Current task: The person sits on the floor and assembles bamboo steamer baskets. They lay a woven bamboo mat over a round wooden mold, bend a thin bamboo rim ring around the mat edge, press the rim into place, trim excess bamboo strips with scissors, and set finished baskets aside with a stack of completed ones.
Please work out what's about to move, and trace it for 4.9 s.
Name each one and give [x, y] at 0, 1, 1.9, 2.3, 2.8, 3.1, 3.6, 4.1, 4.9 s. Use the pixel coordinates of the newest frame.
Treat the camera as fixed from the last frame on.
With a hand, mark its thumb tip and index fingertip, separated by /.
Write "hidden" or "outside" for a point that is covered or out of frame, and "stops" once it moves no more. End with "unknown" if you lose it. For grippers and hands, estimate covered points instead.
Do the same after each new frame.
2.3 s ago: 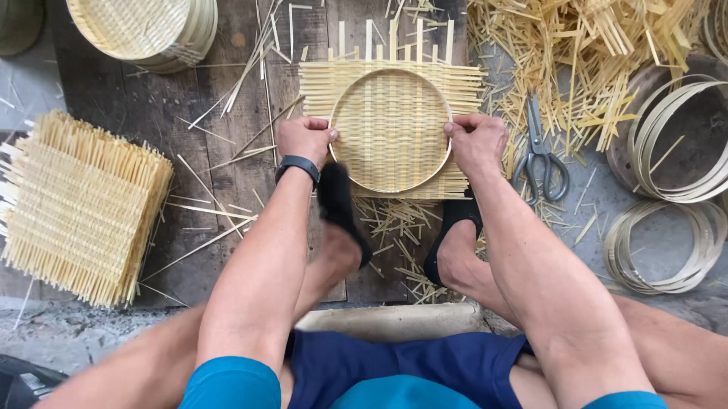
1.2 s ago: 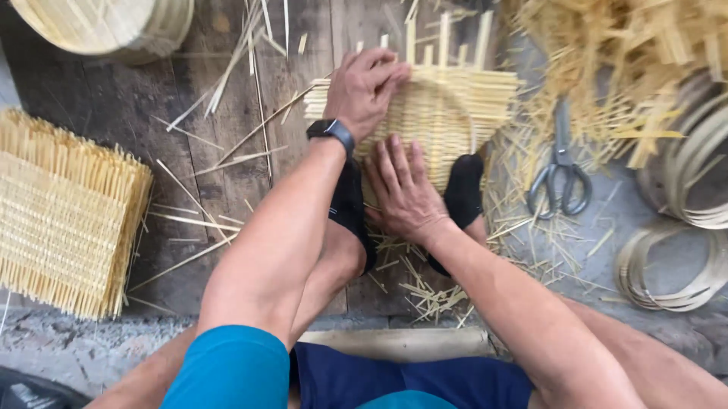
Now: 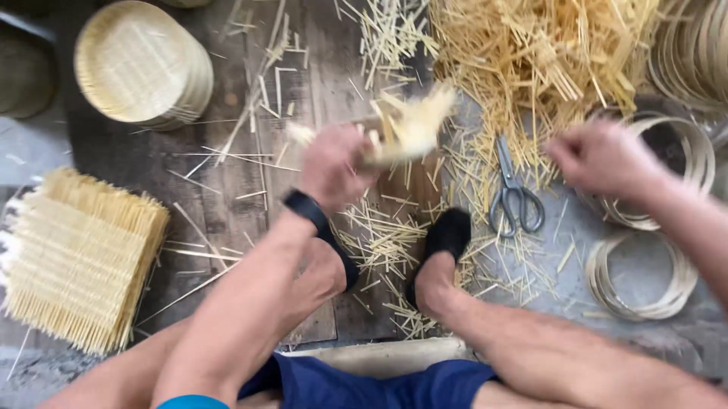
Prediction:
woven bamboo mat: [392, 131] [377, 198] [372, 197] [376, 203] [366, 193] [370, 196] [368, 197] [369, 198] [359, 199]
thin bamboo rim ring: [384, 142] [376, 196] [372, 198] [376, 199] [367, 196] [373, 196] [373, 198] [372, 198] [365, 203]
round wooden mold: [381, 150] [378, 195] [373, 196] [377, 198] [369, 196] [375, 197] [373, 198] [373, 197] [365, 203]
large metal scissors: [511, 186] [491, 210] [436, 186] [442, 182] [439, 181] [435, 178] [434, 181] [436, 196] [435, 188]
left hand: [376, 164]/[366, 153] [382, 222]/[393, 170] [379, 219]/[365, 165] [372, 223]/[374, 168] [402, 213]/[377, 180] [395, 220]/[388, 191] [389, 230]/[392, 203] [395, 223]/[394, 198] [393, 230]/[387, 195]
right hand: [547, 149]/[552, 159] [468, 232]/[478, 234] [453, 195]/[468, 193] [462, 188]/[474, 187] [453, 190]/[469, 181] [455, 186]/[470, 183] [451, 191]/[466, 188] [437, 214]/[462, 194] [456, 195]/[467, 194]

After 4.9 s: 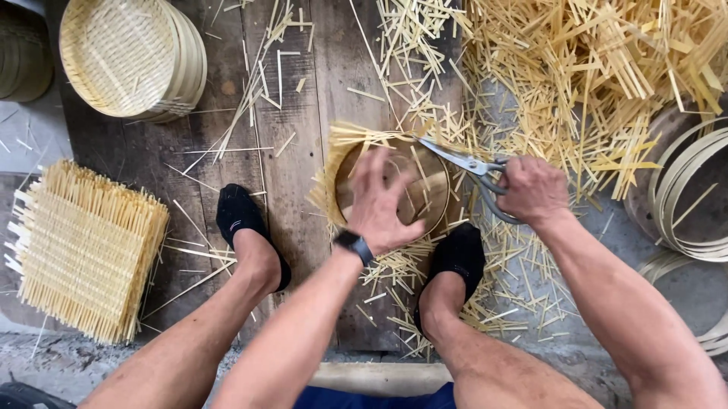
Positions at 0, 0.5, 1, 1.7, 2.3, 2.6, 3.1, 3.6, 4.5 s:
woven bamboo mat: [384, 184] [389, 178] [394, 182] [391, 184] [389, 193] [391, 195] [383, 196] [405, 193] [409, 200]
thin bamboo rim ring: [391, 189] [394, 185] [397, 189] [391, 189] [389, 193] [391, 195] [383, 196] [405, 193] [409, 200]
round wooden mold: [391, 189] [394, 185] [398, 189] [391, 189] [389, 193] [391, 196] [384, 197] [404, 194] [409, 202]
large metal scissors: [478, 169] [475, 163] [464, 162] [471, 158] [467, 164] [457, 160] [540, 126] [539, 156] [539, 156]
left hand: [421, 221]/[417, 180] [410, 201]/[375, 154] [400, 211]/[396, 154] [427, 213]/[412, 177] [427, 227]/[413, 204] [419, 231]/[409, 216] [394, 256]/[403, 208] [372, 130]/[366, 157] [353, 176]/[349, 183]
right hand: [503, 178]/[517, 178] [493, 175]/[516, 167] [475, 166]/[501, 158] [496, 171]/[511, 158] [495, 182]/[512, 164] [482, 175]/[498, 147] [519, 151]/[535, 159] [459, 189]/[465, 177] [467, 201]/[476, 198]

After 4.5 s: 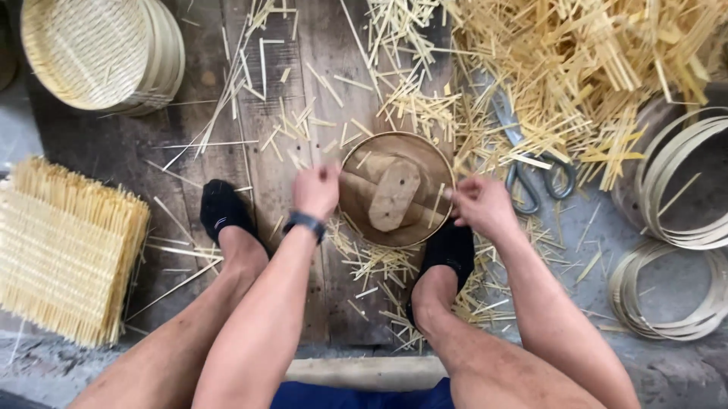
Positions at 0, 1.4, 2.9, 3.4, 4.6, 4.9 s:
woven bamboo mat: [396, 189] [417, 164] [130, 11] stops
thin bamboo rim ring: [396, 189] [417, 160] [130, 11] stops
round wooden mold: [396, 191] [421, 178] [389, 164] [388, 164] [391, 153] [385, 156]
woven bamboo mat: [66, 252] [66, 252] [50, 246] [64, 244] [125, 189] outside
left hand: [339, 164]/[334, 172] [386, 171]/[384, 146] [143, 239]/[104, 222] [145, 214]/[133, 205] [191, 231]/[177, 225] [19, 231]/outside
right hand: [453, 189]/[462, 187] [421, 178]/[432, 162] [437, 178]/[429, 174] [437, 180]/[430, 171] [444, 178]/[437, 179] [477, 159]/[470, 154]

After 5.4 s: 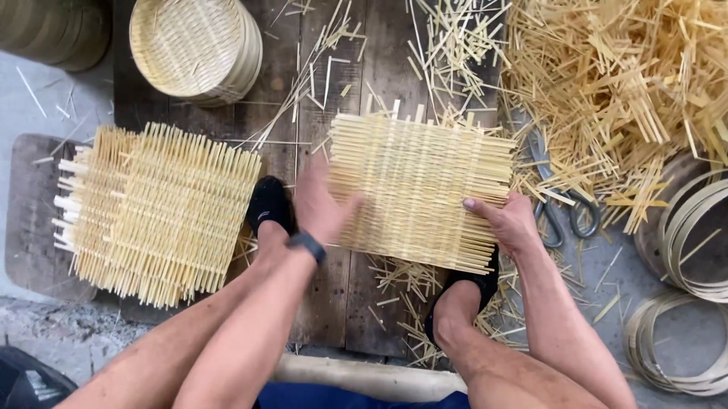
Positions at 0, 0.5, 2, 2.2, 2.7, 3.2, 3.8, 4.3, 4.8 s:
woven bamboo mat: [419, 191] [419, 189] [431, 180] stops
thin bamboo rim ring: hidden hidden outside outside [539, 129] [519, 305] [448, 176] [450, 159] [429, 186]
left hand: [365, 196]/[338, 161] [365, 187]/[360, 176] [622, 263]/[628, 229] [589, 205]/[604, 195] [423, 122]/[446, 126] [415, 78]/[503, 121] [360, 112]/[392, 145] [368, 124]/[372, 151] [373, 168]/[372, 158]
right hand: [467, 203]/[471, 188] [600, 201]/[609, 202] [693, 308]/[703, 302] outside [720, 320]/outside [521, 202]/[509, 180] [562, 94]/[536, 111] [560, 141]/[526, 164] [485, 182]/[494, 177]

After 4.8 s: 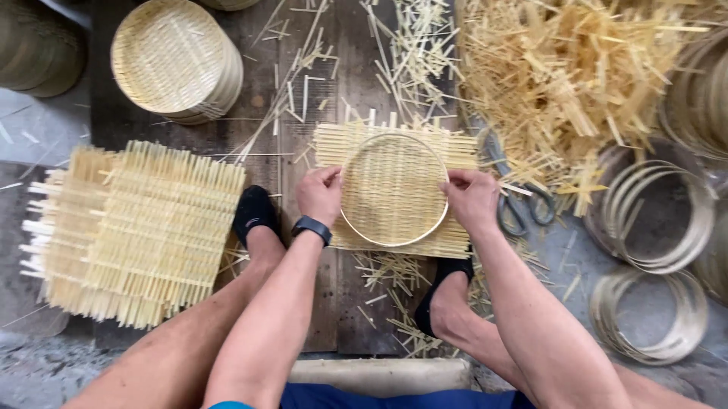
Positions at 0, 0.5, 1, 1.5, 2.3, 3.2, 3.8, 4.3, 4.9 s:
round wooden mold: hidden hidden hidden hidden hidden [395, 185] [378, 184] [389, 194] [399, 202]
large metal scissors: [507, 184] [507, 184] [507, 184] [507, 184] [507, 184] [507, 184] [482, 221] [478, 237] [445, 192]
woven bamboo mat: [394, 187] [394, 187] [394, 187] [394, 187] [395, 191] [397, 164] [381, 183] [393, 194] [402, 206]
thin bamboo rim ring: [394, 189] [395, 189] [398, 194] [396, 191] [393, 201] [396, 165] [378, 184] [389, 194] [399, 202]
left hand: [341, 177]/[339, 168] [342, 183]/[340, 178] [344, 189]/[339, 182] [346, 183]/[341, 177] [385, 158]/[387, 155] [405, 159]/[393, 124] [408, 188]/[348, 162] [392, 216]/[405, 170] [398, 224]/[410, 177]
right hand: [443, 181]/[450, 176] [447, 188]/[449, 179] [450, 186]/[455, 182] [454, 187]/[457, 182] [352, 251]/[347, 215] [536, 147]/[541, 153] [485, 242]/[490, 232] [473, 251]/[489, 245] [455, 201]/[481, 196]

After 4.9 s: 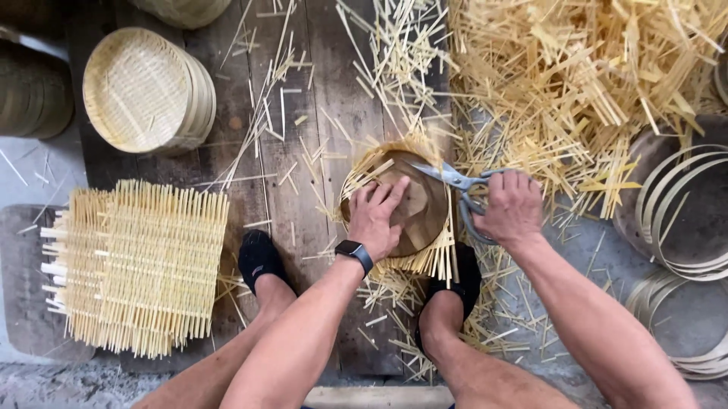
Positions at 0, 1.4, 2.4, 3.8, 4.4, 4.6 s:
round wooden mold: [396, 202] [391, 197] [393, 201] [390, 209] [379, 200] [397, 204]
large metal scissors: [461, 182] [469, 181] [458, 177] [463, 181] [511, 145] [511, 145]
woven bamboo mat: [398, 207] [386, 196] [391, 196] [390, 209] [381, 200] [399, 205]
thin bamboo rim ring: [396, 202] [391, 197] [393, 201] [390, 209] [379, 200] [397, 204]
left hand: [398, 225]/[406, 175] [412, 225]/[390, 165] [385, 225]/[407, 173] [411, 223]/[394, 180] [353, 154]/[337, 151] [385, 142]/[375, 136]
right hand: [469, 194]/[501, 187] [496, 191]/[508, 185] [490, 186]/[503, 187] [478, 198]/[510, 184] [502, 184]/[541, 166] [441, 186]/[450, 186]

